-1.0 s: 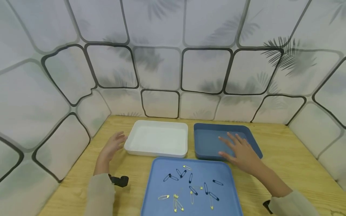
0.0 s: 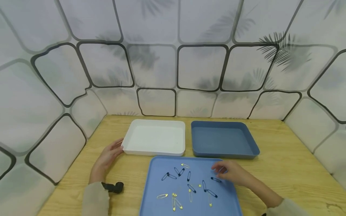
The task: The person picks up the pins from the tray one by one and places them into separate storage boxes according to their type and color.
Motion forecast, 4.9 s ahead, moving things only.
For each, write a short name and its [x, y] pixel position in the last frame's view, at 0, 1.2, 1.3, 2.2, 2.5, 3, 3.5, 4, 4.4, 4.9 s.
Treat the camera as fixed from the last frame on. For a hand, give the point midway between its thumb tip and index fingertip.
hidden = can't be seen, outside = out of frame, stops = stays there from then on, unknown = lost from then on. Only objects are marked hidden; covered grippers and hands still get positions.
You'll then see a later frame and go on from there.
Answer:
black safety pin: [216, 179] [215, 179] [215, 179] [214, 175] [212, 165] [202, 154] [192, 147] [181, 140] [173, 135] [165, 132]
right hand: [214, 173] [216, 177] [216, 178] [215, 175] [213, 165] [203, 154] [193, 147] [182, 140] [174, 135] [167, 133]

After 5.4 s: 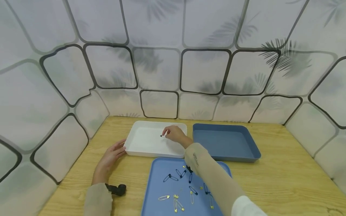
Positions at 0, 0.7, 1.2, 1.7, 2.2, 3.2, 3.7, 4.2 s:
right hand: [165, 136] [165, 139] [165, 137] [168, 139] [174, 146] [188, 170] [190, 176] [190, 176]

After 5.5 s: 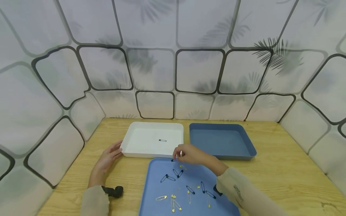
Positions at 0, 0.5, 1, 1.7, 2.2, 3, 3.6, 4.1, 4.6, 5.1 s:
black safety pin: [175, 160] [168, 151] [163, 143] stops
right hand: [176, 159] [168, 151] [163, 143] [162, 140] [162, 140] [162, 140] [162, 142] [168, 153] [176, 164] [179, 168]

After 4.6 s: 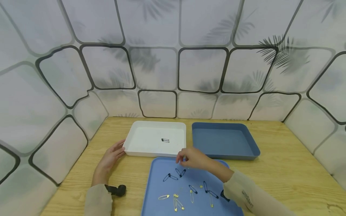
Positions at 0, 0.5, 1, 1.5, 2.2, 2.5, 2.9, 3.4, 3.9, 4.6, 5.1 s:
black safety pin: [183, 173] [183, 173] [183, 173] [183, 172] [184, 173] [185, 172] [183, 165] [178, 154] [172, 146] [168, 140] [165, 141]
right hand: [178, 163] [182, 167] [182, 169] [182, 172] [184, 173] [183, 172] [181, 164] [177, 153] [173, 145] [169, 139] [166, 141]

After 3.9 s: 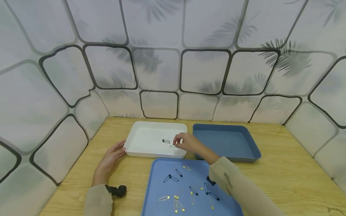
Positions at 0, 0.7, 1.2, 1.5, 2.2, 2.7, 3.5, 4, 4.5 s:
black safety pin: [173, 146] [169, 141] [166, 142] stops
right hand: [175, 146] [171, 140] [167, 142] [167, 142] [166, 143] [166, 142] [171, 153] [176, 162] [179, 168]

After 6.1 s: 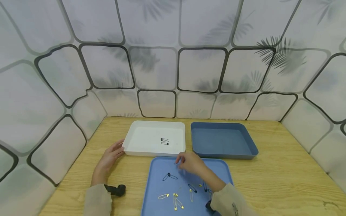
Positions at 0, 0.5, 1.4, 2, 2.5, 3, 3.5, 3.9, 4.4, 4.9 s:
black safety pin: [177, 164] [175, 154] [169, 141] [166, 141] stops
right hand: [178, 165] [176, 155] [169, 142] [167, 140] [165, 141] [164, 141] [165, 142] [166, 151] [169, 165] [172, 171]

